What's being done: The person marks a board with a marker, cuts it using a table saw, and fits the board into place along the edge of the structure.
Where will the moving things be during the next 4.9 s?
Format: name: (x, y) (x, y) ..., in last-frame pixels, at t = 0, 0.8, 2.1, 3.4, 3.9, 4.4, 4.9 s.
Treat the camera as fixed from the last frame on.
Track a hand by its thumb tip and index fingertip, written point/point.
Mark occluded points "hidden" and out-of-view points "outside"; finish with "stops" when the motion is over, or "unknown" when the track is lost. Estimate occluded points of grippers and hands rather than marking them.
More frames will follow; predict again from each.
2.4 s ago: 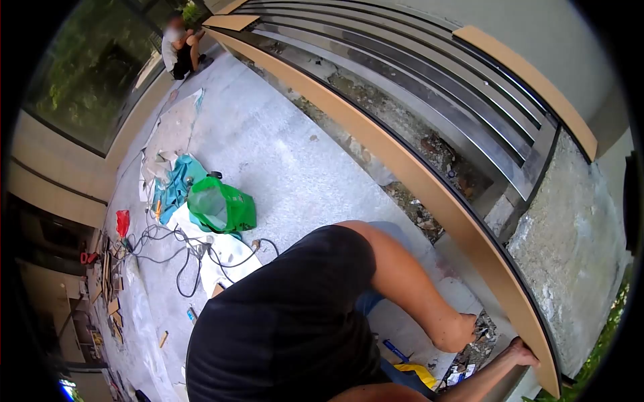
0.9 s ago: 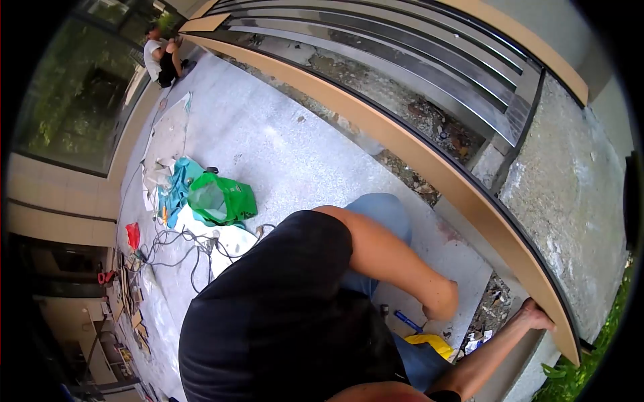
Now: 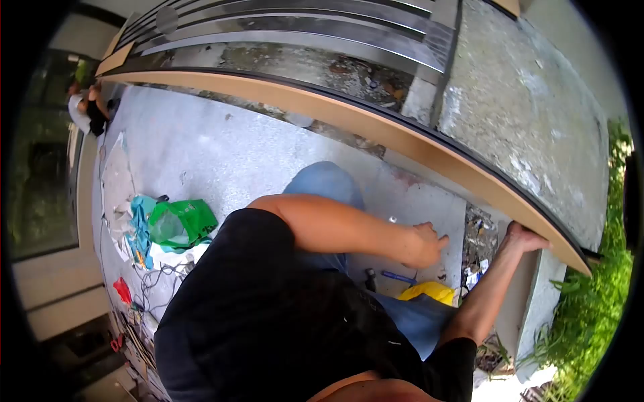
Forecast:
long tan board with black edge: (377, 128) (330, 107) (331, 103) (335, 105) (334, 104) (333, 104) (327, 106)
left hand: (420, 258)/(421, 252) (454, 236)/(456, 219) (426, 238)/(428, 225) (428, 239)/(430, 225) (426, 232)/(430, 224) (466, 271)/(471, 253) (500, 228)/(532, 229)

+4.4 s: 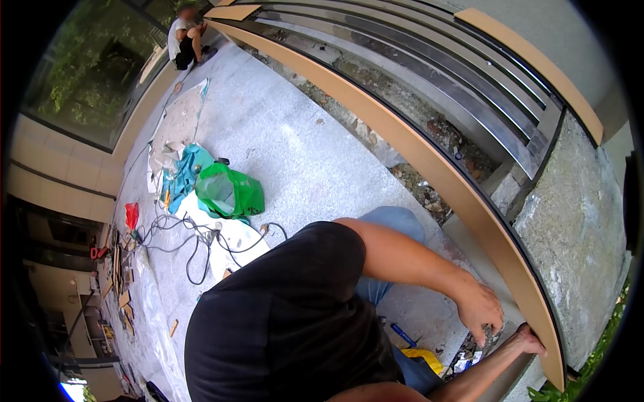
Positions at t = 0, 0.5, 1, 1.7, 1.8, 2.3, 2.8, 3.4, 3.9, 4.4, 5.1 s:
long tan board with black edge: (426, 160) (429, 163) (428, 162) (427, 161) (427, 161) (427, 160) (458, 205) (474, 225) (458, 191) (456, 201) (456, 208)
left hand: (480, 347)/(488, 335) (533, 315)/(547, 326) (495, 359)/(493, 367) unknown

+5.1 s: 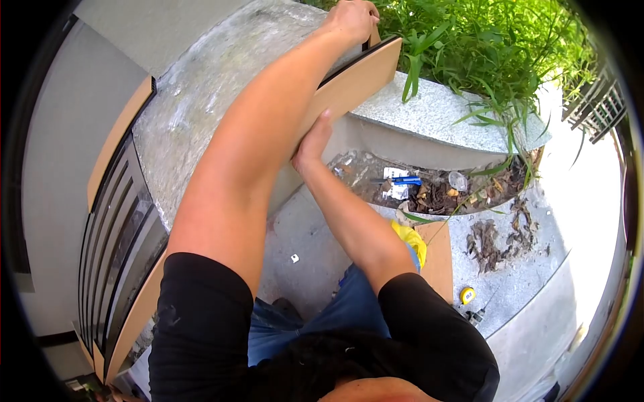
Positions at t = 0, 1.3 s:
long tan board with black edge: (151, 293) (142, 307)
left hand: (374, 19)/(373, 20) (391, 18)/(381, 3)

